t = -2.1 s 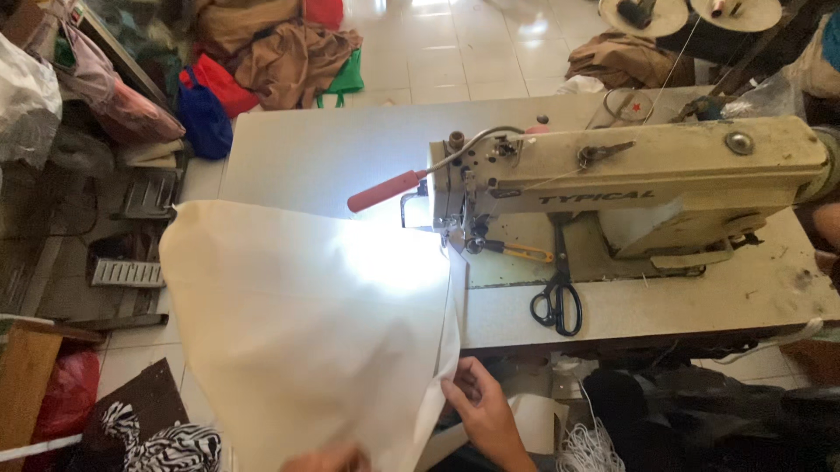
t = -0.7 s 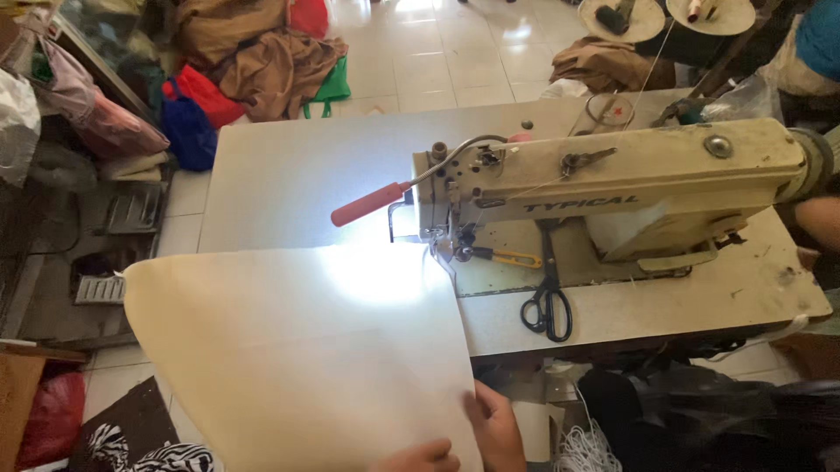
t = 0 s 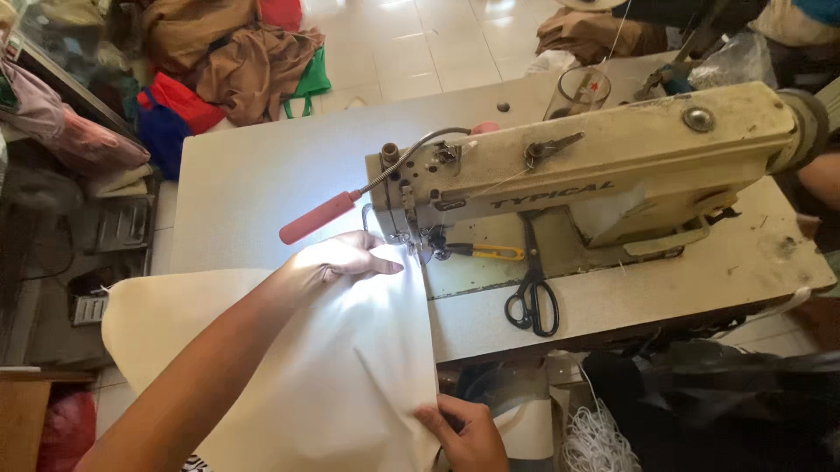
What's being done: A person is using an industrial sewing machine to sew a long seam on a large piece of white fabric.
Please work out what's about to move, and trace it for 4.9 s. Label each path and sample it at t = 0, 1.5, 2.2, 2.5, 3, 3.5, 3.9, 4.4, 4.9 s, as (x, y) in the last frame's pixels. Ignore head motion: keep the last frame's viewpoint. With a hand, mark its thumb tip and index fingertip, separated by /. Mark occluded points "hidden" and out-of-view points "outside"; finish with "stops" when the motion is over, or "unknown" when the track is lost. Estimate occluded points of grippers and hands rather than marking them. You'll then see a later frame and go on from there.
large white fabric piece: (295, 374) (266, 353) (257, 351) (266, 358) (255, 356) (246, 353) (244, 351) (240, 354) (234, 358)
left hand: (405, 269)/(375, 267) (383, 309)/(369, 318) (400, 320)/(392, 322) (400, 306)/(403, 288) (396, 292)/(403, 268) (390, 277)/(397, 259) (383, 274)/(391, 261) (382, 277)/(391, 263) (377, 371)/(374, 368)
right hand: (419, 407)/(409, 412) (433, 296)/(428, 289) (414, 301)/(405, 299) (420, 320)/(414, 316) (414, 301)/(409, 299) (414, 291)/(406, 284) (749, 117)/(787, 73) (723, 229)/(775, 206) (553, 323)/(585, 284)

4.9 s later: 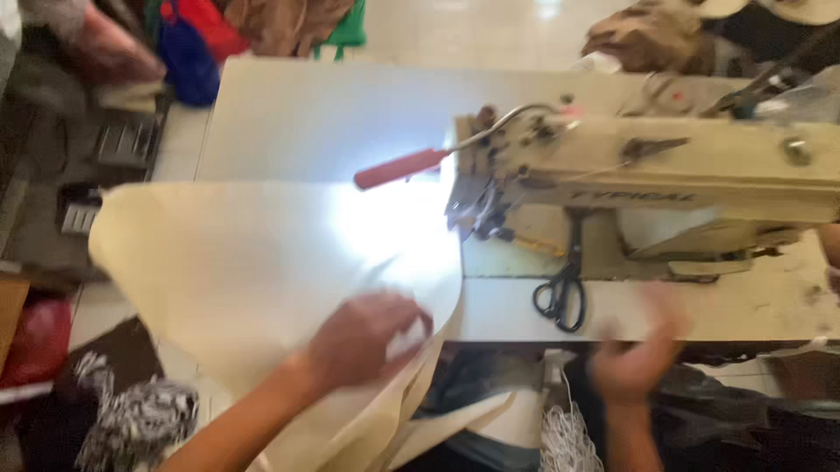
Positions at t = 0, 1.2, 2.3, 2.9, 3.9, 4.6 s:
large white fabric piece: (282, 295) (314, 338) (317, 346) (307, 345) (287, 343) (279, 342)
yellow thread snips: (534, 244) (534, 244) (534, 244) (534, 244) (476, 391) (447, 453)
left hand: (424, 336)/(421, 332) (419, 450)/outside (373, 466)/(353, 461) (359, 450)/(339, 462) (421, 465)/(406, 470) (418, 466)/outside
right hand: (610, 322)/(647, 291) outside/(441, 422) (399, 457)/(403, 435) (415, 445)/(416, 439) (471, 391)/(473, 389) outside/(451, 449)

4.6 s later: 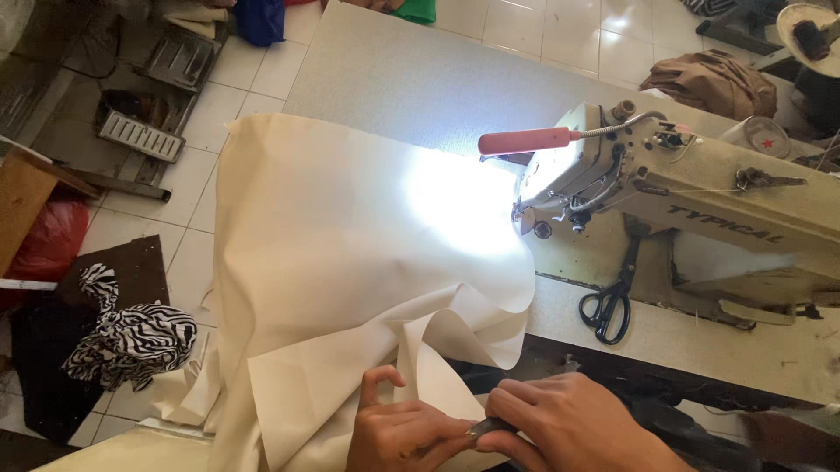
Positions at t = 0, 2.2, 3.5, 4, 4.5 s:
large white fabric piece: (361, 282) (386, 277) (396, 269) (392, 263) (386, 227)
yellow thread snips: (491, 426) (599, 248) stops
right hand: (478, 443)/(503, 422) (466, 435)/(456, 425) (526, 322)/(516, 313) (525, 313)/(515, 307) (526, 268)/(520, 267)

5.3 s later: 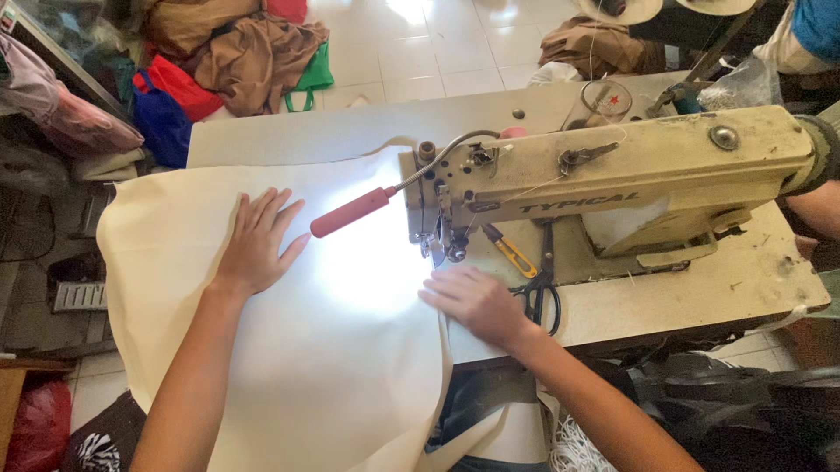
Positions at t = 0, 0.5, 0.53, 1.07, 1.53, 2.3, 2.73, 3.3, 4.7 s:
large white fabric piece: (276, 308) (282, 344) (282, 345) (257, 358) (171, 395) (177, 393) (243, 363) (280, 344) (278, 337)
left hand: (306, 240)/(306, 207) outside outside outside outside outside outside (250, 402)/(240, 357) (438, 444)/(433, 447)
right hand: (432, 305)/(424, 299) (444, 434)/(399, 414) (443, 439)/(398, 418) outside/(357, 471) outside outside (364, 385)/(355, 373) (442, 387)/(430, 385) (433, 314)/(419, 310)

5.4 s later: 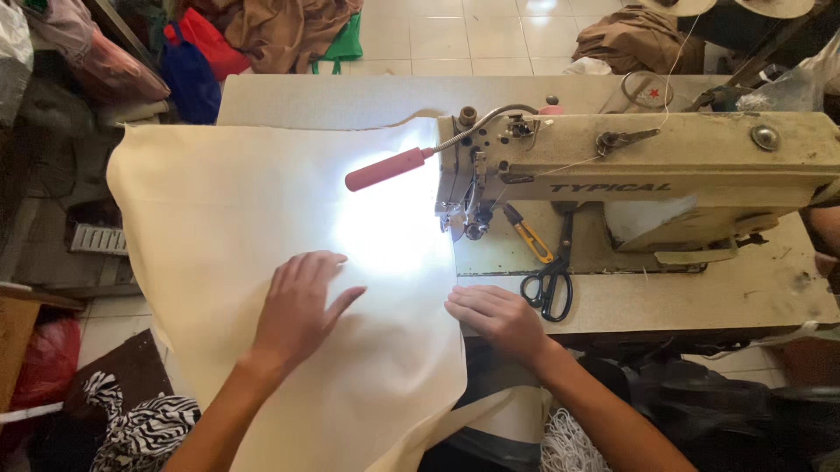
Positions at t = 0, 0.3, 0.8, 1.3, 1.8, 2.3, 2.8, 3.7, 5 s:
large white fabric piece: (295, 288) (298, 288) (302, 283) (320, 255) (314, 248) (320, 249) (315, 258) (319, 260) (312, 257)
left hand: (365, 298)/(347, 273) (390, 311)/(375, 267) (349, 270)/(344, 230) (346, 230)/(340, 200) (342, 212)/(340, 178) (445, 401)/(418, 364) (453, 471)/outside (309, 277)/(268, 244) (291, 257)/(265, 224)
right hand: (454, 315)/(443, 309) (454, 311)/(447, 305) (454, 304)/(449, 300) (448, 267)/(444, 263) (446, 250)/(439, 245) (467, 306)/(452, 293) (456, 308)/(437, 296) (450, 313)/(447, 309) (454, 313)/(446, 318)

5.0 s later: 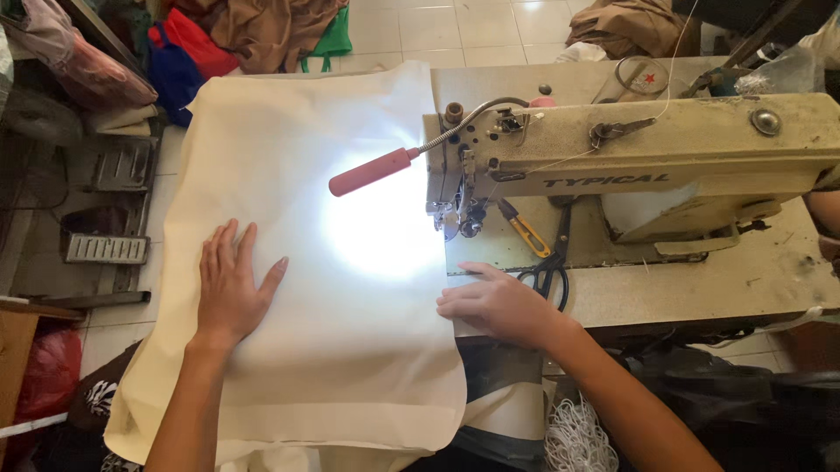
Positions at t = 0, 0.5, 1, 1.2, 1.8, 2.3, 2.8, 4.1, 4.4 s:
right hand: (451, 313)/(444, 318) (452, 320)/(444, 321) (448, 325)/(443, 324) (447, 326)/(446, 324) (446, 316)/(443, 314) (442, 318)/(431, 312) (453, 311)/(443, 306) (445, 304)/(437, 300) (446, 299)/(438, 295)

